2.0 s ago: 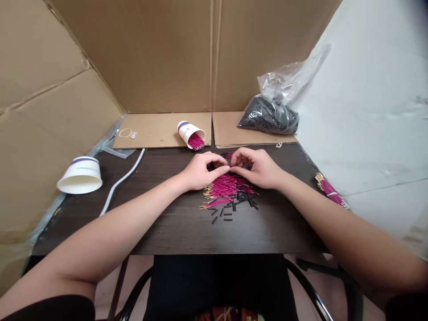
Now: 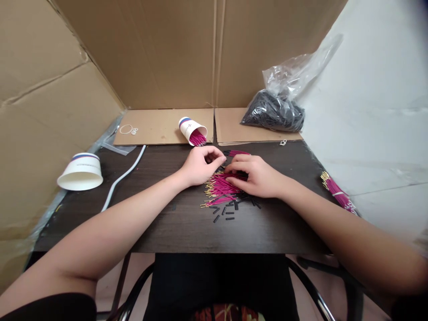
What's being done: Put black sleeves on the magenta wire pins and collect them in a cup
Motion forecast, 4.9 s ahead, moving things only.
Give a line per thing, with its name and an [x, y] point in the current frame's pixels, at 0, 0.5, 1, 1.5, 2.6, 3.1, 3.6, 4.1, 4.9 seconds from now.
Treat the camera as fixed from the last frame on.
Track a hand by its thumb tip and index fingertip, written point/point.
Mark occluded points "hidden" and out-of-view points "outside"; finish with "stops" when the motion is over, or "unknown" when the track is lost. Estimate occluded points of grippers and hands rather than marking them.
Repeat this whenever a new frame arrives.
magenta wire pin: hidden [226, 177] [229, 171] [235, 161] [233, 156] stops
right hand: [228, 180]/[224, 178] [232, 180]/[234, 183] [240, 175]/[242, 178] [245, 168]/[247, 170] [243, 160]/[246, 163] [241, 158]/[244, 162] [241, 158]/[244, 162] [241, 159]/[243, 162] [242, 154]/[243, 155]

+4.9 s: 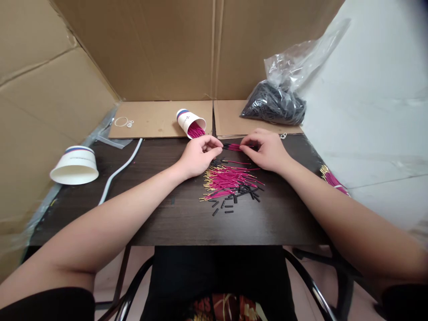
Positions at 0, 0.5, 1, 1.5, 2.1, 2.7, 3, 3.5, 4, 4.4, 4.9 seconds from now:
magenta wire pin: hidden hidden [229, 164] [234, 146] [232, 149] [232, 149] [232, 149] [231, 151] stops
left hand: [221, 151]/[221, 148] [220, 154]/[222, 153] [222, 157]/[222, 159] [221, 159]/[221, 162] [223, 160]/[223, 161] [221, 154]/[221, 156] [223, 151]/[224, 148] [224, 153]/[225, 151] [226, 154]/[227, 153] stops
right hand: [241, 147]/[242, 149] [239, 149]/[241, 150] [235, 163]/[237, 166] [241, 146]/[240, 149] [238, 148]/[235, 151] [239, 149]/[237, 152] [240, 151]/[240, 153] [239, 151]/[238, 154] [236, 154]/[236, 156] stops

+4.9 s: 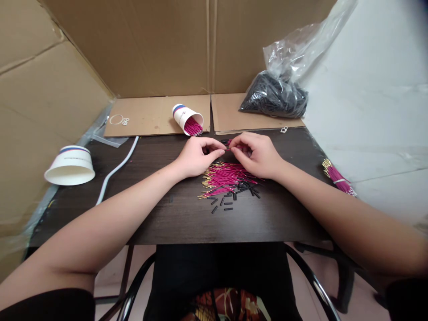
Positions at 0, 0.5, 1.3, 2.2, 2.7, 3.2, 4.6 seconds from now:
magenta wire pin: hidden hidden hidden hidden hidden [234, 169] [234, 147]
left hand: [225, 152]/[227, 151] [225, 152]/[227, 151] [222, 158]/[222, 155] [224, 160]/[224, 161] stops
right hand: [233, 150]/[232, 152] [233, 151]/[233, 153] [235, 142]/[235, 143] [234, 169]/[236, 171] [237, 167]/[238, 170] [242, 167]/[245, 169] [241, 149]/[241, 150]

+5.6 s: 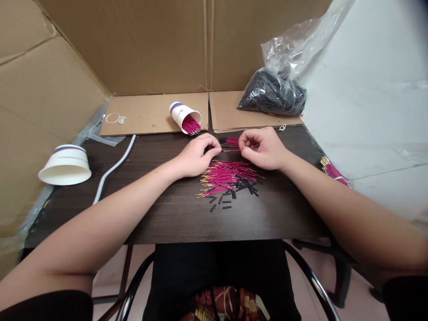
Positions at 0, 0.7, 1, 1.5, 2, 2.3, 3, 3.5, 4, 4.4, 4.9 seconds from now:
magenta wire pin: [233, 151] [230, 150] [230, 147] [231, 146] [229, 146] [229, 145] [229, 143] [235, 136] [242, 133] [246, 131] [243, 135]
left hand: [219, 150]/[218, 153] [221, 149]/[219, 153] [221, 144]/[220, 145] [222, 145]/[220, 151] [224, 143]/[222, 150] [224, 143]/[222, 147] [221, 145]/[221, 147] [219, 148]/[218, 150] [223, 157]/[221, 160] [224, 157]/[224, 159] [228, 159]/[236, 152]
right hand: [243, 152]/[244, 153] [239, 154]/[240, 154] [236, 152]/[239, 150] [234, 149]/[238, 148] [234, 150]/[237, 150] [233, 148]/[237, 149] [233, 146]/[237, 147] [239, 136]/[244, 137] [247, 132]/[247, 130] [250, 133]/[252, 132] [247, 135]/[249, 135]

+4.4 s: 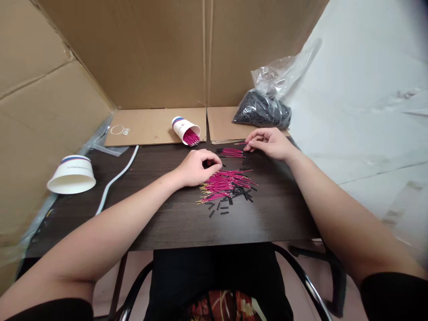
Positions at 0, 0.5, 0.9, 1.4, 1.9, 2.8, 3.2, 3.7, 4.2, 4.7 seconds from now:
magenta wire pin: [241, 143] [238, 146] [239, 146] [240, 148] [235, 157] [234, 147] [229, 144] [238, 151] [244, 158] [224, 165]
left hand: [222, 166]/[221, 168] [225, 168]/[232, 161] [227, 171]/[232, 161] [229, 173]/[231, 159] [229, 175]/[232, 158] [232, 186]/[237, 161] [233, 185]/[235, 157] [232, 186]/[234, 157] [232, 188]/[236, 159] [229, 185]/[235, 156]
right hand: [244, 144]/[246, 143] [242, 146]/[243, 146] [243, 147]/[244, 146] [243, 149]/[245, 147] [238, 159]/[239, 156] [236, 147]/[236, 147] [235, 143]/[236, 142] [242, 151]/[244, 149] [247, 156]/[248, 155] [228, 161]/[231, 161]

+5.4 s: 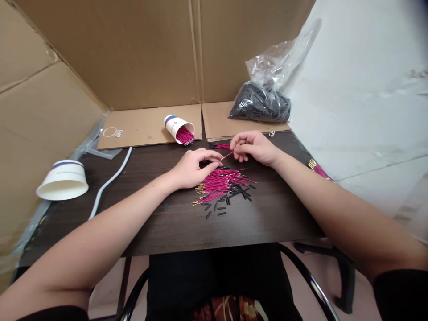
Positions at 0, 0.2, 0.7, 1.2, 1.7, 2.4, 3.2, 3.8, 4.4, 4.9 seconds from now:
right hand: [232, 153]/[231, 150] [237, 154]/[234, 153] [235, 157]/[233, 157] [234, 156]/[233, 156] [234, 155]/[232, 154] [235, 156]/[230, 156] [232, 158]/[228, 158] [232, 156]/[229, 156] [227, 153]/[227, 151] [226, 152]/[227, 151]

